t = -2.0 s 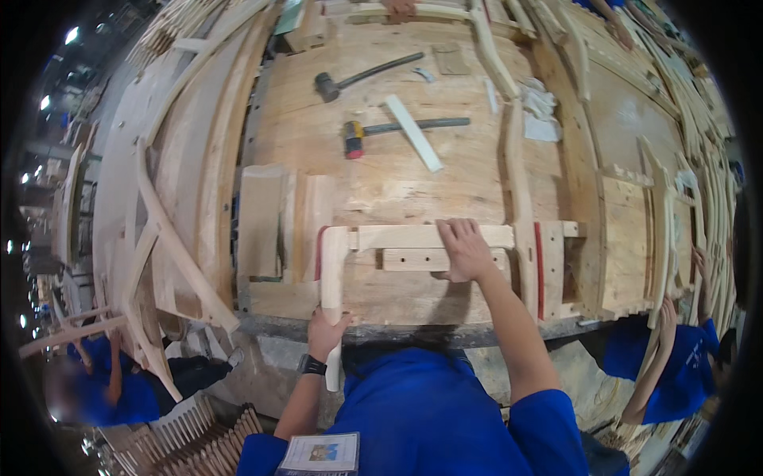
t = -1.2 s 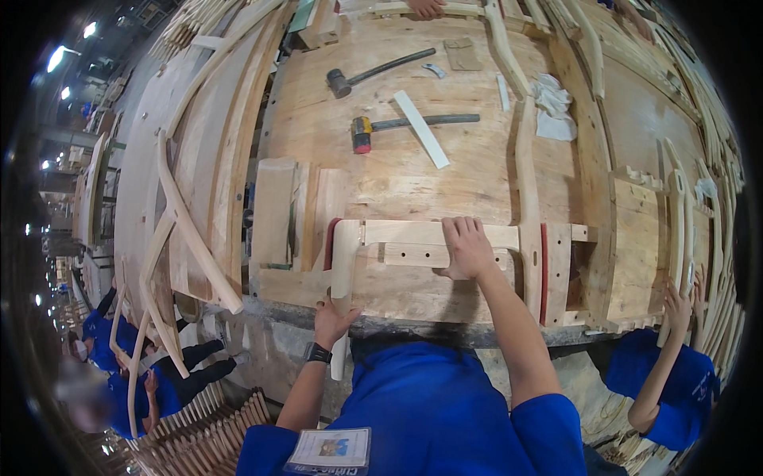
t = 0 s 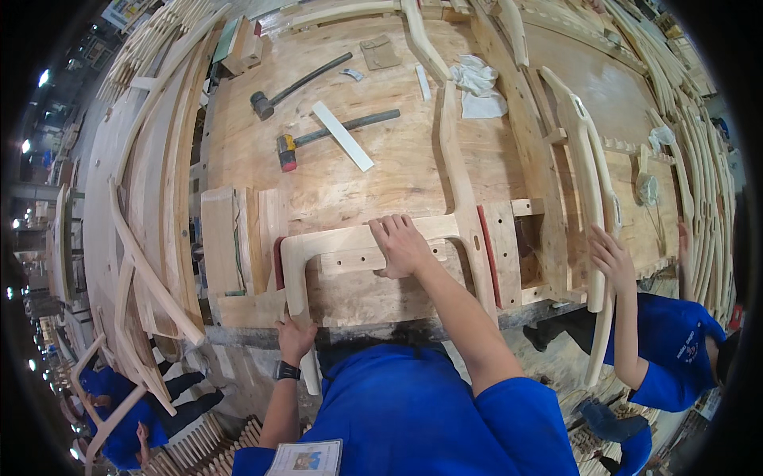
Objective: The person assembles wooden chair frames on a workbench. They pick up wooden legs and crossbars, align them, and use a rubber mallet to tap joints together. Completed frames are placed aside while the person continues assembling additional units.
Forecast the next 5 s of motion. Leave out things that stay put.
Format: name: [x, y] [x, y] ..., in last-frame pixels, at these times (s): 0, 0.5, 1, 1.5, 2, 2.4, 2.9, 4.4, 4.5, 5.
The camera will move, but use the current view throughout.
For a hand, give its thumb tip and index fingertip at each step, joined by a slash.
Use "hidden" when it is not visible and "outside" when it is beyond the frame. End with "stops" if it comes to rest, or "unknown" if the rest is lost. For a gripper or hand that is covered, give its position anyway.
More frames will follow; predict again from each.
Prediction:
wooden chair side frame: [372, 237] [371, 238] [367, 238] [371, 232] [362, 200] [171, 208] [131, 300] [131, 300] [130, 304] [128, 308]
left hand: [316, 326]/[285, 313] [316, 327]/[290, 314] [325, 326]/[295, 312] [322, 330]/[297, 328] [285, 345]/[268, 337] [223, 389]/[212, 384] [190, 374]/[191, 376] [182, 308]/[189, 309] [182, 310]/[190, 308] [190, 320]/[201, 317]
right hand: [381, 268]/[376, 221] [381, 270]/[376, 221] [381, 269]/[376, 217] [449, 312]/[466, 295] [417, 287]/[436, 262] [335, 235]/[350, 194] [146, 219]/[145, 197] [167, 208]/[166, 200] [181, 215]/[183, 208] [299, 249]/[300, 246]

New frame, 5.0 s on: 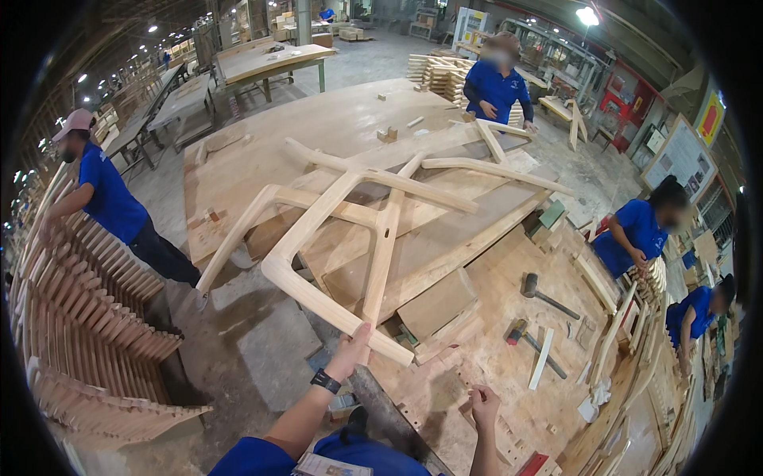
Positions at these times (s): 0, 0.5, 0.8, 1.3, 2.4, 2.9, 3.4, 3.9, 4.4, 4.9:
wooden chair side frame: [316, 217] [314, 217] [310, 218] [312, 216] [423, 215] stops
left hand: [367, 322]/[371, 331] [338, 333]/[343, 340] [319, 337]/[324, 344] [316, 337]/[321, 345] [299, 318]/[309, 325] [435, 436]/[423, 431] [443, 427]/[433, 426] [417, 399]/[405, 391] [390, 394]/[370, 396] [393, 390]/[376, 388]
right hand: [474, 388]/[473, 385] [464, 387]/[462, 384] [472, 399]/[470, 396] [467, 399]/[465, 396] [442, 438]/[441, 436] outside outside stops

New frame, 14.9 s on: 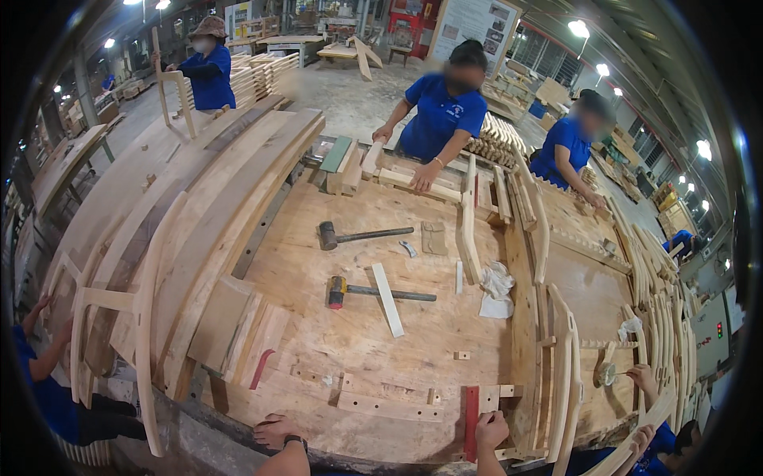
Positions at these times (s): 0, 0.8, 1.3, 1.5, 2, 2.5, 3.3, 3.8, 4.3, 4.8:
left hand: [263, 417]/[251, 430] [262, 416]/[252, 428] [263, 410]/[253, 419] [270, 401]/[259, 408] [291, 386]/[278, 386] [294, 385]/[283, 386] [295, 387]/[285, 386] [303, 395]/[295, 392] [308, 421]/[303, 415] [317, 418]/[311, 421]
right hand: [491, 411]/[491, 416] [490, 412]/[490, 418] [489, 411]/[489, 416] [489, 413]/[488, 417] [486, 412]/[486, 416] [486, 412]/[487, 416] [486, 412]/[486, 417] [474, 420]/[472, 424] [480, 420]/[478, 421] [480, 420]/[477, 421]

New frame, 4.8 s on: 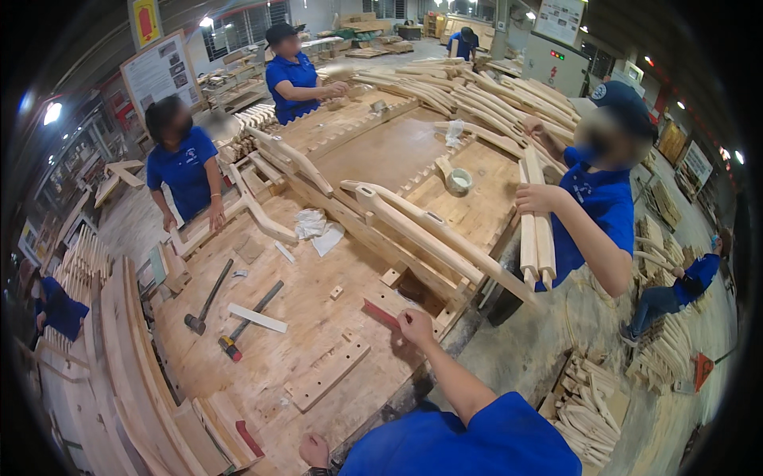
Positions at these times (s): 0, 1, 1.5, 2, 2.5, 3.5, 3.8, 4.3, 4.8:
bundle of short wooden chair parts: [535, 218] [535, 218] [535, 218] [535, 218] [535, 218] [535, 218] [535, 218] [432, 270] [409, 287]
right hand: [399, 315]/[401, 317] [399, 317]/[401, 319] [400, 315]/[401, 316] [400, 313]/[402, 314] [399, 313]/[401, 314] [407, 309]/[406, 311] [415, 303]/[409, 304] [458, 284]/[433, 275] [426, 287]/[399, 289]

